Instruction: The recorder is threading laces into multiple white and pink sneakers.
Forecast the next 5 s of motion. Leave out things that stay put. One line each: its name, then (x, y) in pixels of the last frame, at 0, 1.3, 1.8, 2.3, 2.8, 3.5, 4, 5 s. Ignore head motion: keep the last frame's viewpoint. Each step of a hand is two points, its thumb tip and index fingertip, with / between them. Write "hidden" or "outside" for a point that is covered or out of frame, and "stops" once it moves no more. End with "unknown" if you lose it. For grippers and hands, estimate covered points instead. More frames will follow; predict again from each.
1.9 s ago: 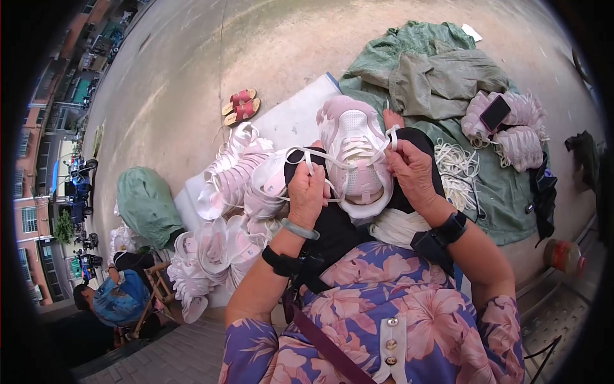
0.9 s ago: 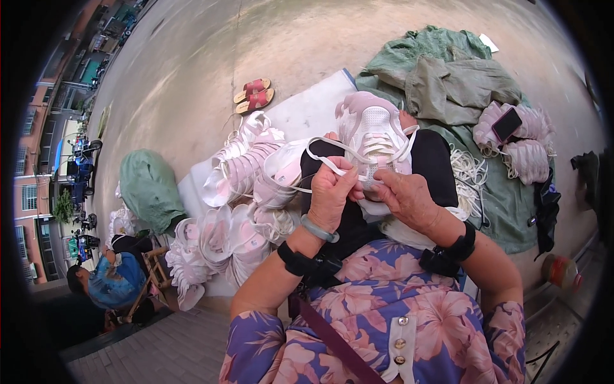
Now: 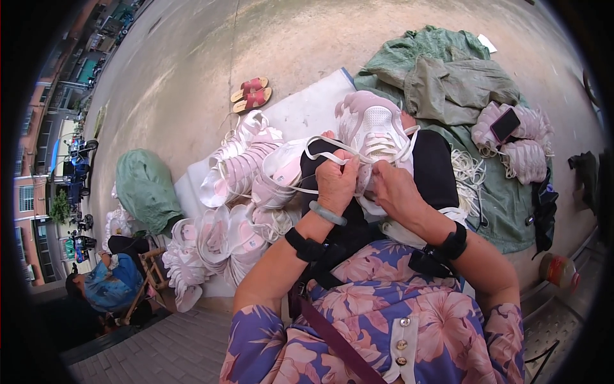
white and pink sneaker upper: (380, 156) (378, 158) (379, 156) (376, 157) (370, 154) (359, 151) stops
flat white shoelace: (370, 156) (369, 154) (368, 148) (368, 149) (358, 148) (341, 152) stops
left hand: (356, 158)/(357, 163) (366, 156)/(363, 160) (365, 156)/(359, 156) (368, 155)/(361, 155) (353, 151)/(352, 159) (336, 150)/(336, 160) (332, 157)/(333, 165) (331, 155)/(331, 165)
right hand: (378, 179)/(378, 177) (388, 174)/(384, 167) (379, 172)/(377, 163) (379, 171)/(373, 161) (372, 171)/(367, 160) (353, 171)/(351, 162) stops

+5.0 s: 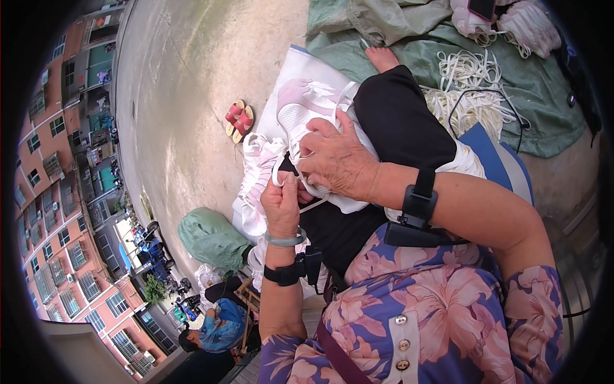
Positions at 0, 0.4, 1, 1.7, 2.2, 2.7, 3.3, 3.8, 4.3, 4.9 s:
white and pink sneaker upper: (311, 149) (312, 150) (320, 146) (329, 151) (334, 153) (338, 147) (328, 139) (328, 145) (330, 144) (320, 136)
flat white shoelace: (293, 165) (296, 163) (307, 158) (317, 154) (331, 154) (342, 152) (329, 137) (330, 146) (336, 146) (347, 142)
left hand: (289, 174)/(298, 181) (301, 171)/(301, 179) (306, 161)/(315, 164) (320, 164)/(321, 159) (305, 161)/(309, 160) (300, 177)/(301, 171) (325, 165)/(312, 151) (306, 150)/(309, 148) (309, 148)/(314, 145) (339, 148)/(333, 142)
right hand: (314, 179)/(312, 174) (314, 178)/(313, 171) (325, 167)/(322, 166) (339, 166)/(333, 160) (430, 153)/(427, 155) (483, 121)/(480, 112) (362, 141)/(359, 114) (361, 149)/(368, 130) (414, 125)/(428, 130) (364, 158)/(348, 134)

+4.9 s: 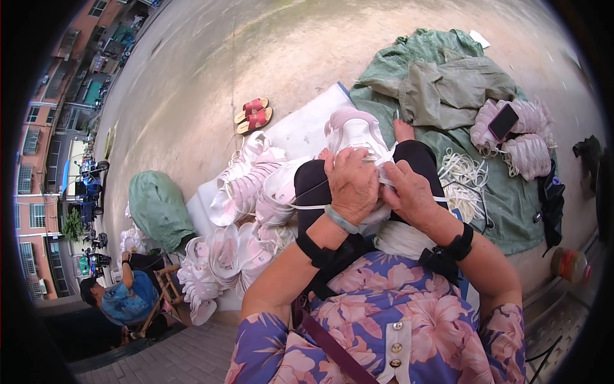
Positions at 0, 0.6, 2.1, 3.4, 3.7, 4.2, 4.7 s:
white and pink sneaker upper: (365, 158) (365, 159) (364, 169) stops
flat white shoelace: (383, 173) (385, 173) (366, 171) (359, 174) (361, 175) stops
left hand: (375, 174)/(373, 168) (376, 174)/(374, 168) (345, 193)/(337, 187) (307, 205)/(305, 206) (320, 201)/(319, 202) (305, 211)/(308, 204) (271, 220)/(270, 217)
right hand: (386, 191)/(386, 168) (389, 187)/(387, 166) (402, 145)/(405, 156) (382, 188)/(387, 147) (396, 192)/(400, 186) (423, 189)/(422, 178) (467, 196)/(462, 188)

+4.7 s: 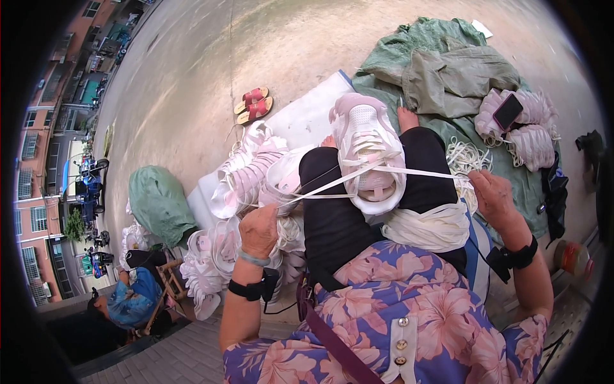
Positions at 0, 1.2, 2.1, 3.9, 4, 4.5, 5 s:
left hand: (275, 211)/(274, 208) (347, 158)/(351, 163) (350, 173)/(351, 178) (347, 159)/(347, 166) (332, 157)/(333, 163) (349, 172)/(340, 173) (385, 178)/(388, 173)
right hand: (476, 185)/(472, 177) (410, 152)/(407, 156) (401, 161)/(401, 160) (373, 178)/(372, 178) (386, 192)/(388, 191) (443, 160)/(444, 166) (395, 182)/(400, 175)

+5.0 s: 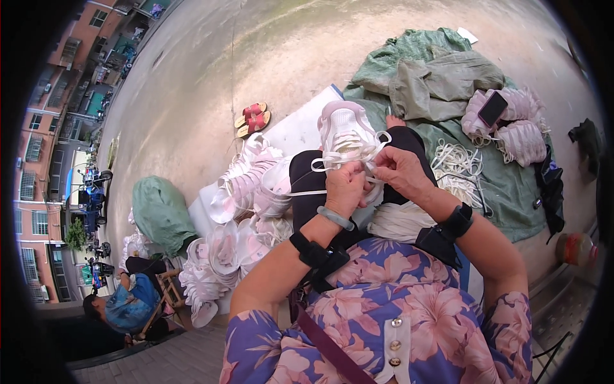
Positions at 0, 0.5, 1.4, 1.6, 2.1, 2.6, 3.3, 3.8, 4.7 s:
white and pink sneaker upper: (277, 182) (277, 182) (277, 182) (277, 182) (277, 182) (277, 182) (277, 182) (296, 180) (272, 166)
left hand: (364, 171)/(368, 168) (365, 165)/(369, 166) (290, 166)/(295, 167) (289, 155)/(291, 155) (285, 157)/(288, 157) (290, 156)/(292, 156) (261, 178)/(266, 179) (275, 183)/(274, 180) (242, 186)/(240, 189)
right hand: (374, 173)/(379, 167) (370, 176)/(377, 165) (378, 144)/(381, 150) (405, 121)/(408, 127) (412, 122)/(410, 126) (414, 120)/(414, 125) (420, 122)/(421, 125) (423, 127)/(424, 133) (405, 128)/(407, 132)

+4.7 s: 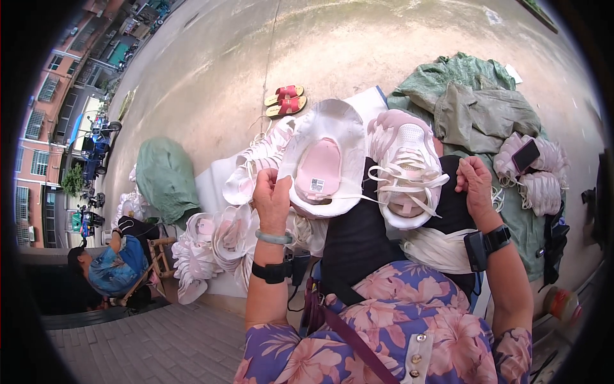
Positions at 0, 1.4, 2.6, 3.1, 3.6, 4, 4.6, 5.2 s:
white and pink sneaker upper: (322, 161) (408, 180) (406, 185) (411, 186) (417, 188) (417, 181) stops
flat white shoelace: hidden hidden hidden hidden (452, 231) (466, 199) (459, 201) (449, 197)
left hand: (283, 176)/(280, 178) (425, 235)/(434, 227) (400, 216)/(391, 185) (401, 216)/(390, 183) (421, 224)/(423, 193) (450, 231)/(453, 211) (434, 214)/(440, 194) (416, 214)/(419, 211)
right hand: (463, 160)/(462, 164) (425, 203)/(437, 180) (424, 202)/(427, 165) (438, 205)/(439, 173) (453, 232)/(456, 230) (483, 202)/(484, 207) (472, 205)/(467, 204) (470, 190)/(467, 189)

